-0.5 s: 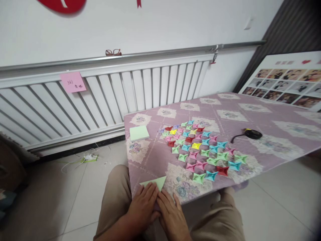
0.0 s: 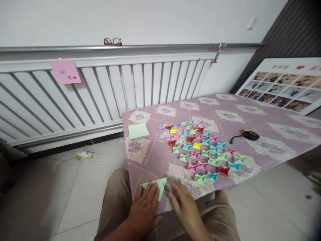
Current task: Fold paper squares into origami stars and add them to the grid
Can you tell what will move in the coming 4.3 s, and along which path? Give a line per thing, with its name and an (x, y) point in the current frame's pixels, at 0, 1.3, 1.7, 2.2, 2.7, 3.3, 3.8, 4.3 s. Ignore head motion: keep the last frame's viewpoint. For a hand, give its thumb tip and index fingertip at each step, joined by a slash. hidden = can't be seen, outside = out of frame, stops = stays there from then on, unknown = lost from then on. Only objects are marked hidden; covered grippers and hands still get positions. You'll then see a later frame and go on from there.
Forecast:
light green folded paper: (158, 185) (156, 186) (155, 188) (153, 188) (155, 188) (160, 186) (174, 181) (171, 188)
left hand: (159, 214)/(160, 188) (157, 211)/(159, 187) (153, 219)/(154, 187) (147, 208)/(145, 183) (148, 191)/(151, 187) (151, 183)/(156, 183) (158, 187)/(156, 178) (167, 188)/(167, 188)
right hand: (171, 193)/(167, 182) (164, 182)/(159, 178) (159, 190)/(154, 185) (155, 197)/(153, 185) (156, 196)/(152, 187) (163, 190)/(160, 192) (175, 186)/(174, 187) (169, 196)/(167, 194)

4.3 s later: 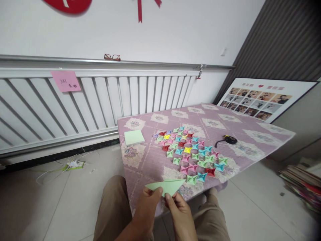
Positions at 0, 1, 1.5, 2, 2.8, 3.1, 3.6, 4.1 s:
light green folded paper: (167, 187) (166, 202) (164, 204) (165, 207) (168, 216) (169, 219) (171, 220) (170, 216)
left hand: (163, 187)/(163, 187) (161, 200)/(162, 201) (163, 203)/(162, 207) (166, 205)/(163, 208) (167, 208)/(164, 212) (168, 210)/(165, 210) (165, 205)/(165, 210) (168, 208)/(166, 206)
right hand: (165, 193)/(163, 192) (182, 197)/(178, 197) (171, 204)/(171, 209) (172, 206)/(172, 211) (172, 209)/(171, 214) (172, 215)/(169, 215) (173, 214)/(168, 215) (168, 209)/(168, 211)

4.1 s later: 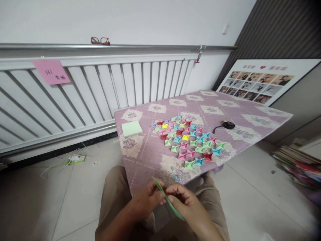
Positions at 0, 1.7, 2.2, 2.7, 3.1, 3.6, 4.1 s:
light green folded paper: (168, 199) (163, 197) (168, 213) (165, 211) (168, 209) (171, 212) (173, 217)
left hand: (166, 193)/(165, 191) (167, 196)/(168, 193) (170, 209)/(169, 207) (168, 201)/(174, 190) (160, 191)/(171, 189) (164, 208)/(166, 210) unknown
right hand: (166, 193)/(166, 195) (172, 200)/(166, 206) (168, 211)/(158, 210) (165, 204)/(161, 208) (174, 215)/(169, 220) (176, 216)/(172, 223) (171, 219)/(170, 225)

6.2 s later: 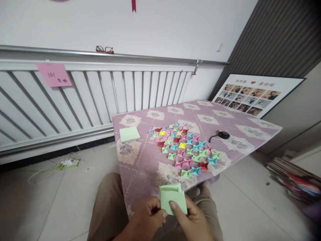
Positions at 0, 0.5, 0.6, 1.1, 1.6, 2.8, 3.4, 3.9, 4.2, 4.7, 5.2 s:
light green folded paper: (173, 199) (171, 204) (171, 205) (171, 210) (170, 208) (168, 210) (167, 220) (168, 222) (167, 216) (167, 218) (166, 221)
left hand: (168, 212)/(163, 216) (166, 214)/(162, 218) (166, 215)/(162, 219) (167, 213)/(163, 220) (164, 198)/(164, 205) (162, 197)/(166, 203) (162, 205)/(160, 216) (164, 209)/(163, 216) (161, 206)/(161, 208) (160, 208)/(162, 211) (161, 205)/(162, 211)
right hand: (171, 203)/(168, 202) (172, 201)/(170, 203) (172, 201)/(171, 205) (177, 199)/(177, 206) (174, 201)/(176, 209) (174, 202)/(173, 209) (170, 205)/(165, 198) (169, 202)/(170, 210) (174, 199)/(173, 206) (170, 202)/(169, 209) (168, 202)/(168, 213)

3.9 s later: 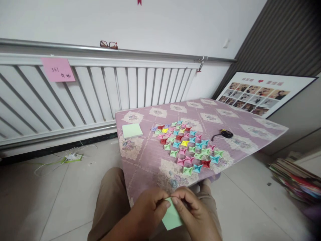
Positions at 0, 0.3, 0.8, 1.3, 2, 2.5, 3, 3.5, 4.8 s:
light green folded paper: (172, 214) (170, 209) (170, 211) (169, 214) (169, 210) (169, 211) (167, 204) (167, 206) (158, 188)
left hand: (167, 202)/(166, 209) (164, 199)/(164, 201) (163, 201)/(165, 204) (164, 199)/(165, 205) (162, 197)/(162, 202) (162, 196)/(162, 204) (159, 193)/(159, 195) (162, 204)/(163, 208) (160, 194)/(158, 189)
right hand: (173, 196)/(173, 204) (177, 194)/(176, 200) (173, 195)/(172, 202) (172, 196)/(171, 206) (173, 197)/(173, 205) (172, 197)/(171, 204) (168, 198)/(165, 196) (168, 204)/(171, 211) (164, 199)/(164, 204)

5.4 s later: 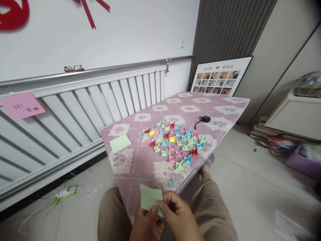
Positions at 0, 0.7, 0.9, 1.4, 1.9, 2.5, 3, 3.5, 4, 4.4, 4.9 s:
light green folded paper: (151, 199) (153, 201) (154, 201) (153, 198) (154, 194) (155, 193) (157, 195) (164, 209) (162, 210) stops
left hand: (156, 205)/(157, 204) (157, 207)/(158, 202) (158, 207)/(158, 205) (157, 202)/(157, 203) (161, 207)/(160, 213) (161, 207)/(162, 206) (163, 212)/(165, 211) (162, 224)/(167, 221) (164, 214)/(167, 213) (161, 217)/(166, 216) (153, 201)/(151, 211)
right hand: (157, 200)/(163, 209) (163, 194)/(167, 205) (166, 192)/(168, 205) (158, 198)/(164, 208) (159, 197)/(165, 209) (159, 198)/(166, 208) (165, 191)/(168, 199) (161, 205)/(162, 207) (161, 198)/(165, 207) (164, 193)/(169, 205) (164, 194)/(169, 205)

